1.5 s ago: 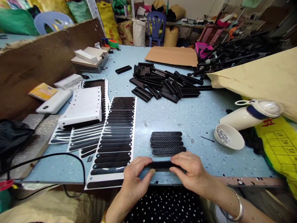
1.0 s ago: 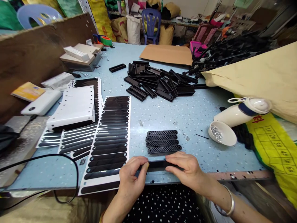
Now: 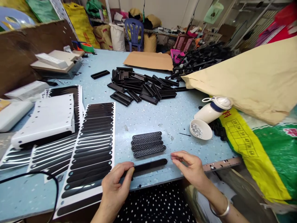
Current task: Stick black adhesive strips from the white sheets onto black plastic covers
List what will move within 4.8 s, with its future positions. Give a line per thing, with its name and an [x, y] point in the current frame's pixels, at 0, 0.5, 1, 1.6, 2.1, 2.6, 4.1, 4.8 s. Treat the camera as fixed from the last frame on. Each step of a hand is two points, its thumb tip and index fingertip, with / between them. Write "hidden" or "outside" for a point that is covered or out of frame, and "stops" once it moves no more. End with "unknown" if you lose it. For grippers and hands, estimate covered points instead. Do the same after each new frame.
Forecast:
white sheet of black adhesive strips: [93, 154] [93, 154] [93, 154] [93, 154] [93, 154] [92, 166] hidden [82, 144]
black adhesive strip: hidden hidden hidden hidden hidden outside hidden [181, 148]
left hand: [132, 168]/[135, 168] [133, 168]/[135, 167] [132, 169]/[135, 169] [131, 170]/[136, 170] outside outside unknown
right hand: [173, 160]/[171, 156] [160, 163]/[161, 160] [161, 158]/[163, 164] [158, 156]/[163, 167] [117, 208]/[104, 216] outside unknown

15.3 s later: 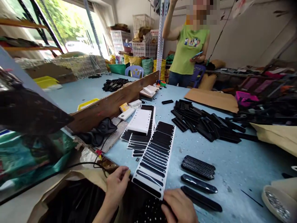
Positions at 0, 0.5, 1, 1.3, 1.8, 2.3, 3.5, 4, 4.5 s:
white sheet of black adhesive strips: [156, 156] [156, 159] [159, 160] [158, 158] [161, 156] [155, 150] stops
black adhesive strip: hidden hidden [156, 181] [155, 176] [189, 153] [185, 201] [214, 180] [211, 173] [208, 168]
left hand: [131, 169]/[130, 170] [140, 180]/[142, 190] [152, 181]/[153, 175] [154, 177]/[155, 173] [150, 165]/[149, 157] [184, 191]/[181, 200] [182, 171]/[185, 170] unknown

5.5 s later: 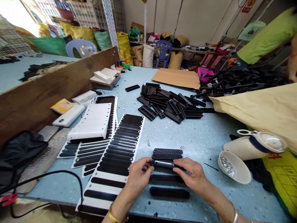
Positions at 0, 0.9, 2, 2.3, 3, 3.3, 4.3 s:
white sheet of black adhesive strips: [116, 159] [116, 159] [116, 159] [116, 159] [116, 159] [116, 159] [117, 174]
left hand: [151, 166]/[154, 161] [152, 165]/[154, 162] [155, 161]/[155, 163] [155, 160]/[154, 163] [155, 161]/[154, 165] [156, 163]/[155, 168] [88, 222]/outside
right hand: [176, 167]/[172, 164] [172, 167]/[169, 165] [176, 164]/[170, 163] [188, 162]/[184, 161] [180, 158]/[184, 170] [172, 162]/[179, 168] outside

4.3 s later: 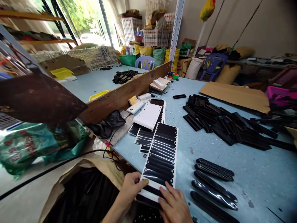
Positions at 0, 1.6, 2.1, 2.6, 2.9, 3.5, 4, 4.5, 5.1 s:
white sheet of black adhesive strips: [160, 160] [177, 119] [180, 129] [184, 141] [180, 148] [174, 146] [177, 145] stops
black adhesive strip: hidden hidden hidden [287, 200] [255, 189] [230, 176] [240, 179] [236, 181] [216, 173]

